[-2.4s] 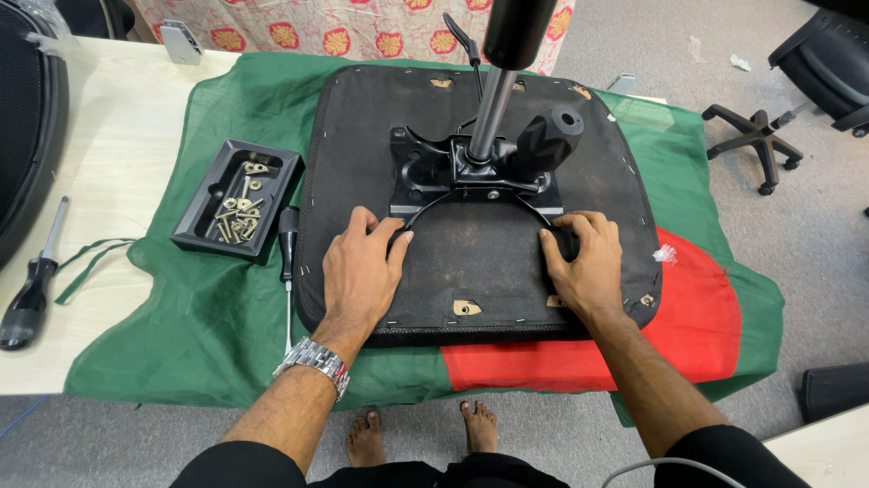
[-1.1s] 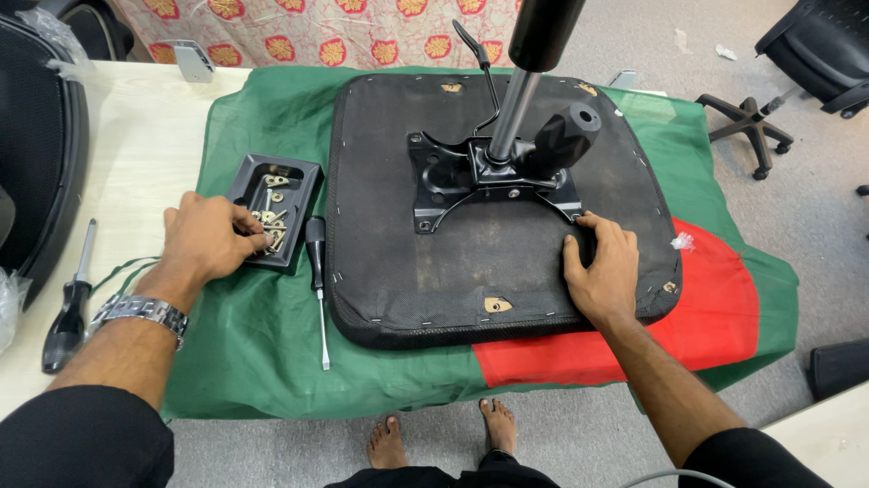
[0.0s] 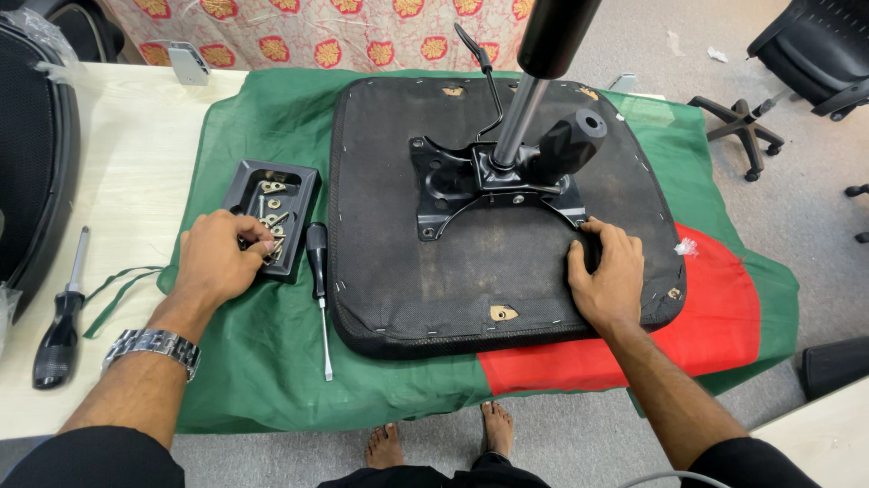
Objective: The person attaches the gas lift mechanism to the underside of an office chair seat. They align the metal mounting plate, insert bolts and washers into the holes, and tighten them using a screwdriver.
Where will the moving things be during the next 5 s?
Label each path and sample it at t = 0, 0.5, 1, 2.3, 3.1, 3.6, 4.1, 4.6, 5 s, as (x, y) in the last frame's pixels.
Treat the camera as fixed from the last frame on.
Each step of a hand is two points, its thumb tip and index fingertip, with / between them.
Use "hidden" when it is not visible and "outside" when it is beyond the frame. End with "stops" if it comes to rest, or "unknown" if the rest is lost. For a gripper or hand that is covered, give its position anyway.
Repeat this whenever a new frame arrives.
metal bolt with washer: (267, 248) (288, 212) (425, 262) (429, 230) stops
left hand: (269, 243)/(267, 239) (282, 212)/(290, 215) (424, 267)/(424, 255) (418, 285)/(416, 288) (387, 267)/(388, 272) (262, 245)/(260, 233) (264, 234)/(257, 239) (265, 260)/(262, 247) (259, 255)/(257, 252)
right hand: (574, 246)/(584, 229) (537, 248)/(547, 236) (432, 262)/(421, 254) (434, 234)/(434, 221) (449, 238)/(471, 208) (454, 236)/(478, 216) stops

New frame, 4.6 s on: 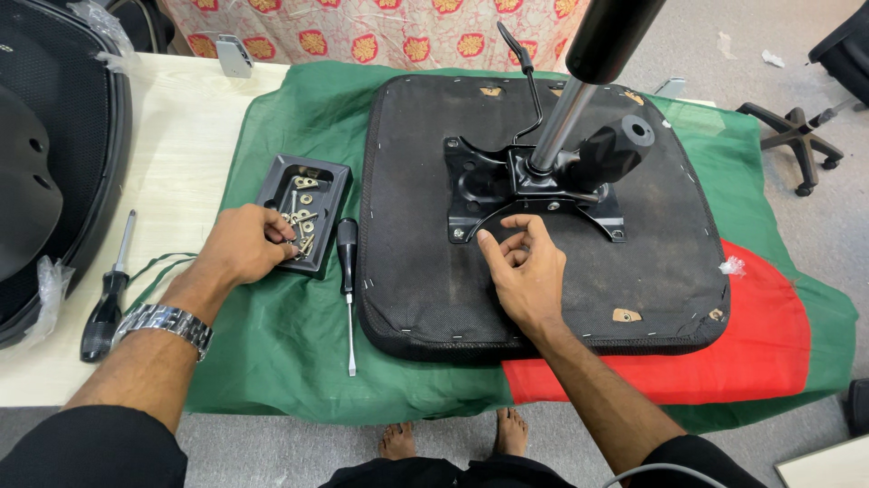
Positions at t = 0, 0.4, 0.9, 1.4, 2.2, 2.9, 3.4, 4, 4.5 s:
metal bolt with washer: hidden hidden hidden hidden (286, 238) (337, 215) (465, 261) (539, 286) (600, 284)
left hand: (291, 251)/(289, 239) (286, 247)/(284, 243) (289, 240)/(294, 237) (299, 243)/(292, 246) (285, 242)/(281, 239) (339, 209)/(337, 230) (458, 259)/(465, 264) (526, 291)/(531, 289) (557, 295)/(555, 297)
right hand: (482, 236)/(503, 226) (481, 236)/(503, 226) (482, 235)/(503, 228) (482, 236)/(499, 236) (482, 236)/(495, 242) (471, 239)/(476, 249) (473, 271)/(464, 257) (559, 299)/(540, 280) (611, 290)/(593, 279)

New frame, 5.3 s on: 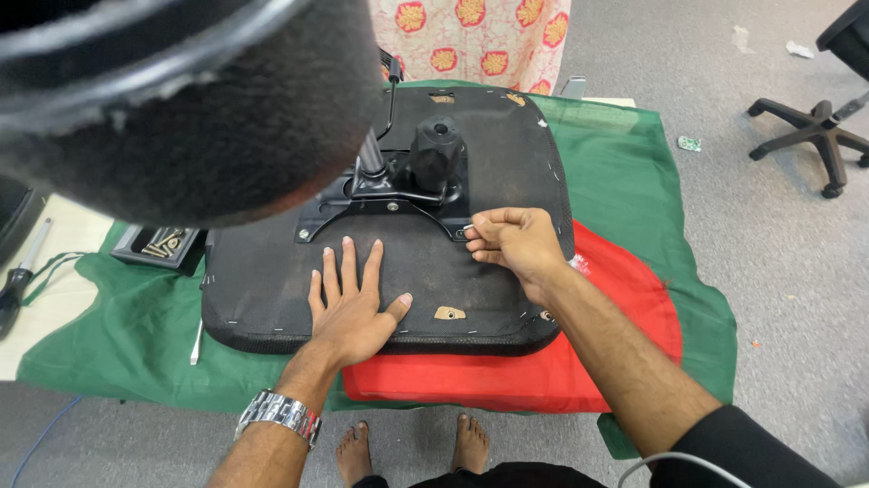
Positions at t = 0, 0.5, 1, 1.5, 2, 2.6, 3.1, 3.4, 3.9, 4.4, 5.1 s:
black five-legged chair base: (183, 102) (183, 102) (183, 102) (297, 19) outside outside stops
metal bolt with washer: (470, 230) (465, 227) (452, 228) (459, 228) (457, 224) (446, 223) (455, 224) (454, 225) stops
left hand: (407, 298)/(374, 245) (408, 302)/(377, 245) (269, 125)/(379, 136) (321, 56)/(357, 30) outside (337, 242)/(326, 266) (336, 247)/(324, 273) stops
right hand: (479, 219)/(472, 223) (464, 223)/(463, 226) (452, 230)/(452, 233) (458, 226)/(457, 230) (458, 221)/(455, 224) (447, 226)/(452, 222) (447, 231)/(471, 189) (451, 227)/(462, 197) (446, 227)/(460, 195) (448, 227)/(461, 210) (441, 232)/(454, 211)

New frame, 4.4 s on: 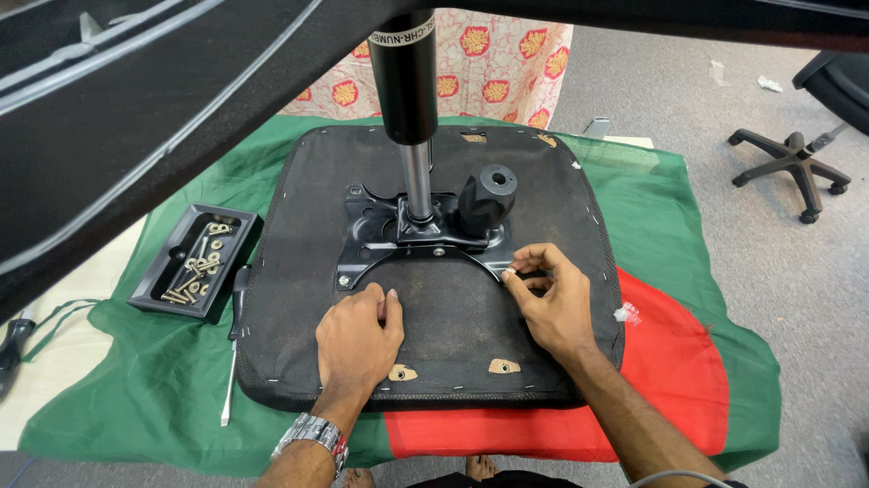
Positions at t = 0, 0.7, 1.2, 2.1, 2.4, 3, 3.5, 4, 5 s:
black-handled flathead screwdriver: (236, 331) (236, 331) (236, 331) (236, 331) (246, 328) (250, 318) (390, 293) (429, 275) (380, 286)
black five-legged chair base: (339, 16) (339, 16) (339, 16) (339, 16) (339, 16) (339, 16) (339, 16) outside outside
left hand: (392, 297)/(378, 324) (391, 298)/(379, 325) (392, 304)/(379, 330) (377, 299)/(364, 314) (240, 346)/(228, 349) (251, 358)/(249, 359) (366, 317)/(355, 286) (239, 129)/(292, 157) outside/(182, 105)
right hand: (506, 274)/(517, 256) (499, 280)/(510, 257) (504, 280)/(503, 265) (495, 272)/(519, 251) (508, 263)/(537, 245) (444, 295)/(454, 291) (409, 250)/(415, 229) (437, 264)/(445, 229) (371, 269)/(391, 234)

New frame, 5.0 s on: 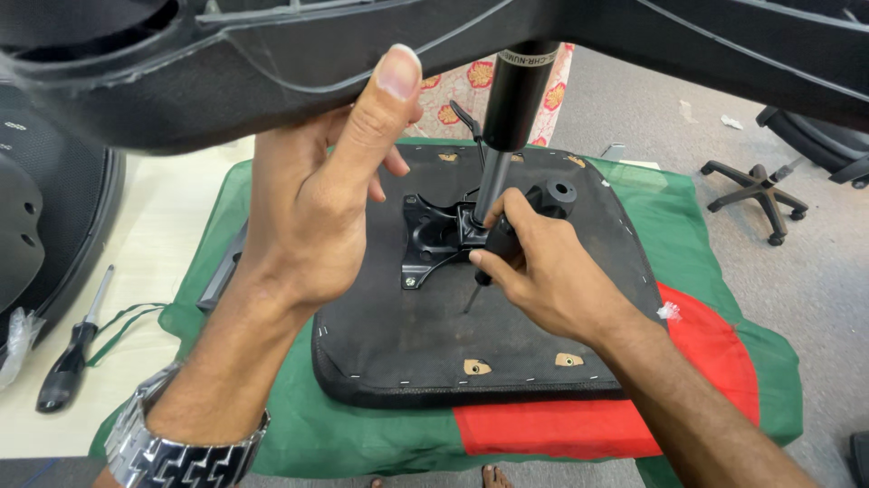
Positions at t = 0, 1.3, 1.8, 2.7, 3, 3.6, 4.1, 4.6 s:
black-handled flathead screwdriver: (485, 274) (470, 263) (479, 260) (501, 265) (510, 258) (627, 283) (656, 295) (656, 294)
left hand: (415, 44)/(431, 100) (401, 247)/(390, 246) (398, 253)/(382, 243) (437, 278)/(443, 262) (439, 279)/(444, 262) (509, 279)/(494, 274) (545, 276)/(544, 266) (549, 277)/(541, 266)
right hand: (477, 258)/(495, 227) (474, 232)/(502, 206) (478, 226)/(504, 198) (498, 232)/(526, 206) (509, 226)/(537, 199) (644, 259)/(650, 270) (646, 267)/(650, 274) (646, 270)/(651, 277)

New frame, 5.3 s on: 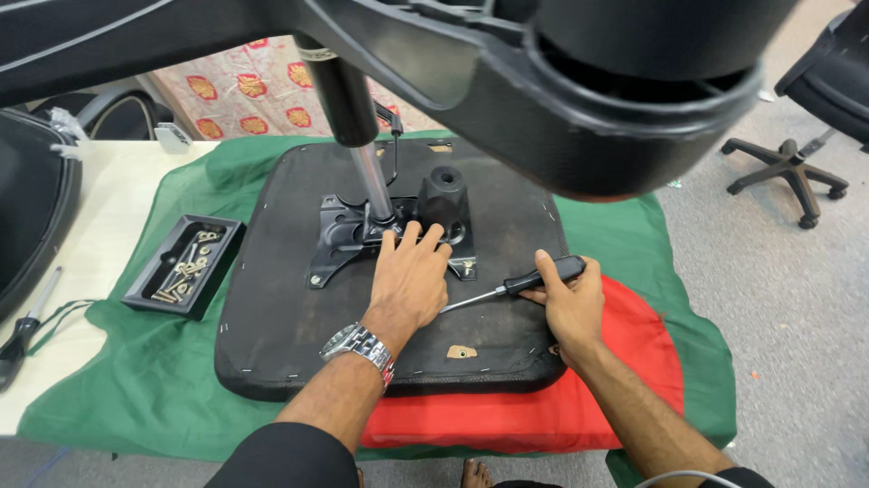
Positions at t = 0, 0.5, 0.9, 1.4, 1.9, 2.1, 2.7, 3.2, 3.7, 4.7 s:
black-handled flathead screwdriver: (515, 285) (509, 290) (507, 285) (391, 243) (291, 254) (287, 266) (311, 283) (311, 286) (304, 282) (288, 291)
metal bolt with washer: hidden hidden hidden hidden hidden hidden hidden hidden (168, 285) (261, 303)
left hand: (435, 286)/(438, 262) (411, 340)/(425, 282) (304, 335)/(292, 278) (290, 335)/(273, 281) (285, 335)/(269, 279) (238, 318)/(231, 281) (150, 299)/(152, 292) (174, 284)/(166, 287) (167, 290)/(159, 282) (262, 305)/(280, 301)
right hand: (543, 253)/(557, 262) (537, 256)/(555, 264) (538, 250)/(540, 261) (390, 217)/(403, 203) (273, 244)/(294, 230) (267, 248)/(289, 238) (306, 263)/(323, 250) (306, 267)/(324, 253) (300, 260)/(315, 246) (235, 301)/(253, 287)

